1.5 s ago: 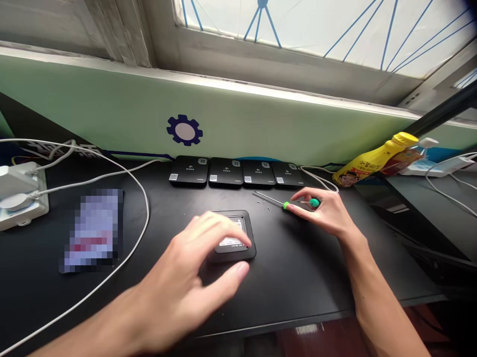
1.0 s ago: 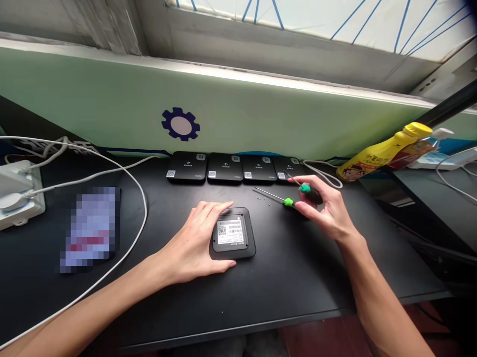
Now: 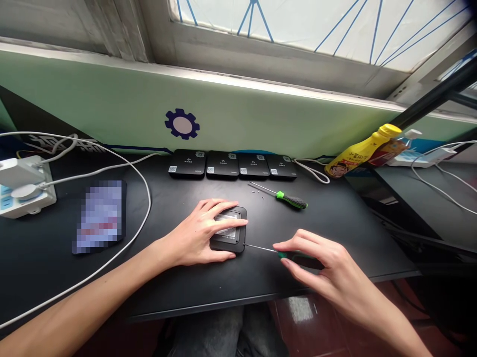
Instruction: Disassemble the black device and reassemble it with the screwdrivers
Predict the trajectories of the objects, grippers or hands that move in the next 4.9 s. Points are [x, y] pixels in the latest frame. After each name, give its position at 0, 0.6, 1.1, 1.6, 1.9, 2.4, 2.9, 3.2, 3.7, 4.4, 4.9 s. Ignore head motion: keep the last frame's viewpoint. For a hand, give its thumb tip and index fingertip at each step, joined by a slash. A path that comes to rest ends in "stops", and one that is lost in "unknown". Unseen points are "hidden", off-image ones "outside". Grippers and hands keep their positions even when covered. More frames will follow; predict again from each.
black screwdriver with teal collar: [283, 255] [279, 252] [263, 239] [259, 240] [266, 240] [278, 249] [279, 252] [273, 257] [257, 254] [254, 253] [269, 242]
black device cover with label and metal plate: [228, 229] [227, 229] [228, 228] [226, 229] [226, 228] [224, 227] [224, 226] [223, 222] [220, 212] stops
black device body with green circuit board: [228, 232] [228, 232] [228, 231] [226, 232] [226, 231] [224, 230] [224, 229] [223, 225] [220, 215] stops
left hand: [232, 255]/[248, 224] [233, 256]/[241, 208] [235, 255]/[241, 207] [236, 256]/[240, 209] [236, 256]/[238, 210] [235, 255]/[237, 208] [235, 253]/[236, 207] [235, 246]/[227, 200] [225, 234]/[221, 196] [221, 231]/[218, 199] [219, 231]/[219, 191]
right hand: [286, 261]/[276, 255] [281, 260]/[270, 253] [267, 246]/[270, 253] [266, 248]/[256, 250] [269, 247]/[265, 249] [279, 256]/[270, 248] [281, 262]/[271, 250] [273, 265]/[264, 255] [256, 262]/[250, 254] [254, 258]/[248, 251] [267, 251]/[261, 241]

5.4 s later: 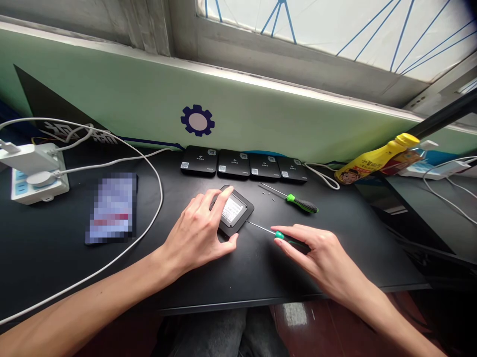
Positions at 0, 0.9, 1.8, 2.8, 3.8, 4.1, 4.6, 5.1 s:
black screwdriver with teal collar: [280, 236] [277, 225] [262, 251] [262, 261] [293, 246] [293, 236] [288, 220] [289, 224]
black device cover with label and metal plate: [233, 210] [232, 209] [233, 206] [231, 208] [236, 227] stops
black device body with green circuit board: [233, 213] [232, 213] [233, 209] [231, 211] [236, 230] stops
left hand: [231, 230]/[235, 189] [232, 229]/[235, 183] [232, 224]/[235, 187] [234, 225]/[237, 189] [229, 246]/[248, 209] [230, 248]/[251, 212] stops
right hand: [279, 241]/[270, 231] [272, 231]/[269, 225] [261, 257]/[257, 241] [262, 267]/[256, 251] [290, 249]/[279, 240] [290, 240]/[279, 232] [282, 228]/[278, 218] [286, 232]/[279, 223]

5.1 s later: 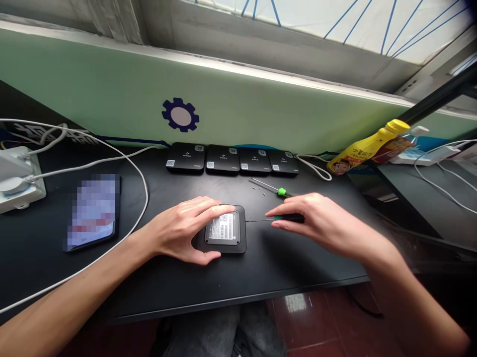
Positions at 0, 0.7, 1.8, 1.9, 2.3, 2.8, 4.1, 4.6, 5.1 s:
black screwdriver with teal collar: [277, 219] [273, 241] [266, 261] [266, 262] [268, 256] [256, 236] [259, 249] [287, 245] [279, 245]
black device cover with label and metal plate: [223, 228] [224, 226] [223, 216] [222, 217] [221, 217] [222, 217] [225, 213] stops
black device body with green circuit board: [223, 231] [224, 229] [222, 219] [222, 220] [221, 220] [222, 220] [224, 216] stops
left hand: [217, 248]/[235, 210] [230, 233]/[215, 191] [225, 233]/[220, 190] [225, 234]/[219, 190] [217, 243]/[223, 192] [214, 243]/[224, 182] [214, 235]/[226, 200] stops
right hand: [274, 227]/[268, 218] [269, 245]/[260, 230] [262, 265]/[256, 244] [262, 265]/[255, 244] [264, 260]/[257, 243] [255, 237]/[271, 248] [261, 259]/[253, 241] [281, 251]/[278, 245] [274, 248]/[270, 246]

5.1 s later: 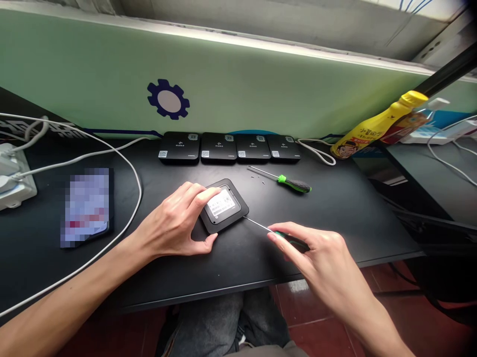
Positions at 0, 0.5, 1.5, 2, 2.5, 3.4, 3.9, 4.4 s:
black screwdriver with teal collar: [277, 234] [271, 223] [282, 208] hidden hidden hidden [269, 200] hidden
black device cover with label and metal plate: [223, 205] [223, 205] [226, 206] [226, 206] [224, 204] [225, 195] [244, 168] [236, 189]
black device body with green circuit board: [223, 208] [223, 208] [227, 206] [224, 205] [221, 205] [224, 207] [226, 203] [213, 200]
small yellow thermal pad: hidden hidden hidden hidden hidden hidden [249, 174] [241, 185]
left hand: [211, 226]/[222, 191] [212, 228]/[222, 192] [222, 230]/[223, 184] [217, 229]/[218, 175] [214, 230]/[213, 166] [214, 228]/[222, 175] [213, 228]/[210, 162] [203, 219]/[209, 162]
right hand: [272, 237]/[269, 235] [261, 226]/[271, 235] [285, 216]/[278, 204] [246, 227]/[240, 192] [219, 236]/[206, 182] [231, 201]/[224, 191] [253, 167]/[251, 171] [243, 167]/[242, 184]

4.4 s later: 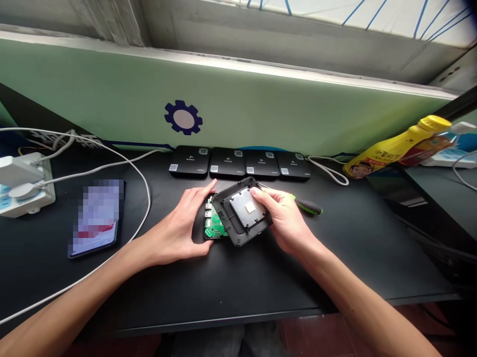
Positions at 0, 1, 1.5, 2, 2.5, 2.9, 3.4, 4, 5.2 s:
black device cover with label and metal plate: [244, 210] [238, 246] [233, 249] [229, 260] [230, 256] [228, 240] [226, 227] stops
black device body with green circuit board: [219, 218] [213, 200] [213, 200] [213, 200] [224, 194] stops
small yellow thermal pad: [250, 206] [243, 243] [239, 244] [235, 255] [235, 252] [231, 235] [227, 220] stops
left hand: [208, 238]/[218, 179] [221, 233]/[230, 205] [231, 240]/[230, 250] [229, 250]/[224, 257] [227, 241]/[238, 241] [219, 231]/[231, 218] [217, 221]/[227, 206] [221, 221]/[228, 207] [221, 221]/[229, 206]
right hand: [252, 188]/[250, 204] [231, 224]/[233, 235] [238, 206]/[235, 212] [234, 221]/[235, 223] [242, 212]/[241, 214] [239, 215]/[237, 215] [235, 221]/[228, 217] [233, 220]/[230, 218] [233, 217]/[235, 220]

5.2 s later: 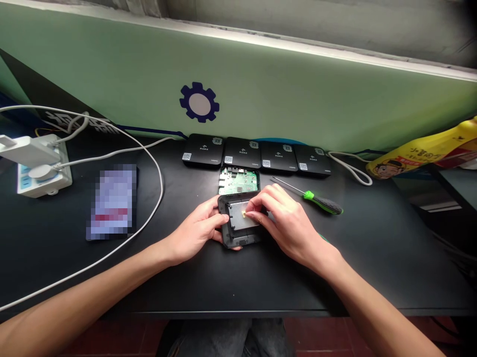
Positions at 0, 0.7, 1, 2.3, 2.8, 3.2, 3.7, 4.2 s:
black device cover with label and metal plate: [241, 219] [246, 233] [245, 238] [245, 237] [245, 238] [246, 237] [245, 236] [240, 243]
small yellow thermal pad: [244, 213] [246, 189] [238, 189] stops
left hand: [238, 215]/[245, 201] [238, 226]/[251, 211] [237, 231]/[244, 225] [238, 231]/[245, 224] [239, 230]/[247, 222] [239, 229]/[246, 221] [239, 229]/[246, 215] [236, 231]/[237, 229]
right hand: [251, 212]/[252, 215] [247, 189]/[249, 190] [241, 186]/[241, 188] [241, 187]/[241, 189] [242, 186]/[242, 189] [239, 190]/[241, 192] [240, 190]/[242, 191] [245, 187]/[242, 189]

